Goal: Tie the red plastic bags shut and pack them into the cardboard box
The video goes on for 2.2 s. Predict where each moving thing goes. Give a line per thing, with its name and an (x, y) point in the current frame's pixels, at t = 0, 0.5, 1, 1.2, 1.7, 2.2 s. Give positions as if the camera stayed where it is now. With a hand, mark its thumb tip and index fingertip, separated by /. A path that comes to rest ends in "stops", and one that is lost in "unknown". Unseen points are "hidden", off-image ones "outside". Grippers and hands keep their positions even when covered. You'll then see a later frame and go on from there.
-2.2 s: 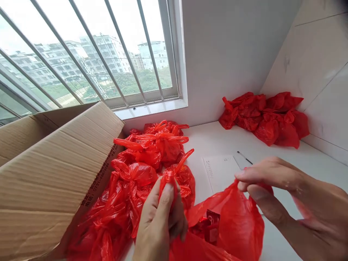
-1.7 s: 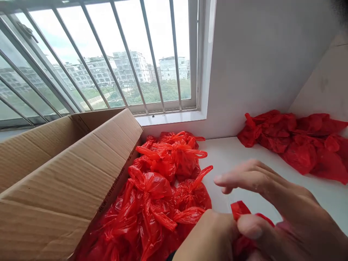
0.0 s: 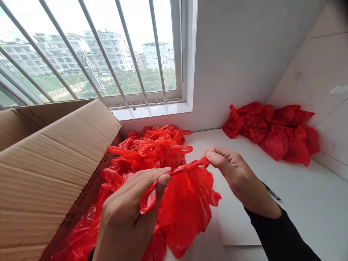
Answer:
red plastic bag: (186, 204) (189, 175) (169, 200) (172, 210) (164, 201) (173, 192)
left hand: (168, 183)/(172, 175) (130, 157)/(144, 162) (133, 157)/(141, 159) (150, 165)/(145, 158) (159, 180)/(164, 173) (175, 190)/(173, 174)
right hand: (208, 152)/(216, 169) (238, 134)/(239, 150) (211, 242)/(210, 259) (186, 201)/(186, 210) (183, 185)/(177, 178) (186, 195)/(175, 193)

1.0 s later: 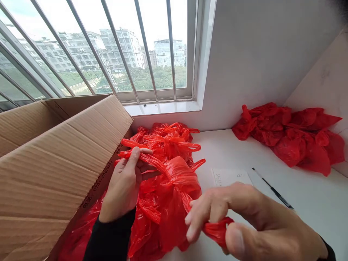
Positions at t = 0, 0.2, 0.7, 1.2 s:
red plastic bag: (178, 192) (180, 202) (172, 194) (180, 186)
left hand: (144, 149)/(151, 152) (159, 158)/(155, 152) (167, 173)/(172, 167) (181, 185)/(180, 169)
right hand: (222, 233)/(220, 249) (194, 195)/(193, 203) (190, 181)/(184, 174) (192, 190)/(182, 187)

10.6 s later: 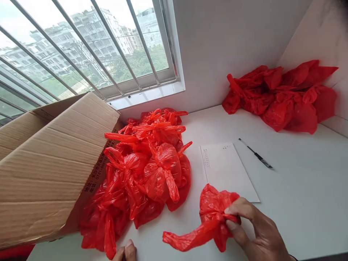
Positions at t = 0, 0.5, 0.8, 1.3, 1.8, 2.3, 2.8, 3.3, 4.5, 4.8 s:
red plastic bag: (216, 214) (206, 217) (206, 213) (215, 218) (220, 232) (215, 246) (206, 250) (210, 243) (210, 255) (208, 252)
right hand: (237, 223)/(234, 219) (215, 222)/(212, 220) (215, 220)/(213, 218) (225, 234)/(221, 233) (230, 253)/(224, 234) (253, 236)/(246, 214) (219, 257)/(212, 239) (233, 239)/(227, 224) outside outside

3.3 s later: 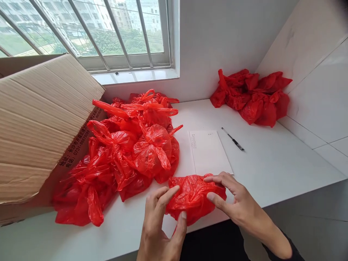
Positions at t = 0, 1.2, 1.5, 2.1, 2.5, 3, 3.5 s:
left hand: (180, 209)/(177, 191) (173, 205)/(168, 208) (172, 202)/(169, 205) (164, 202)/(157, 202) (172, 201)/(165, 202) (165, 197)/(156, 199) (174, 198)/(166, 198)
right hand: (211, 192)/(207, 184) (209, 217)/(193, 216) (211, 206)/(204, 215) (211, 211)/(205, 217) (203, 192)/(197, 190) (204, 181)/(204, 184) (209, 188)/(208, 186)

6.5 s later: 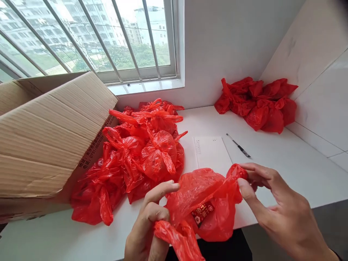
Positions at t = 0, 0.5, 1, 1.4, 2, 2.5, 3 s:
red plastic bag: (202, 205) (209, 216) (198, 211) (197, 212) (193, 211) (193, 210) (191, 214)
left hand: (164, 217)/(169, 229) (196, 203)/(190, 178) unknown

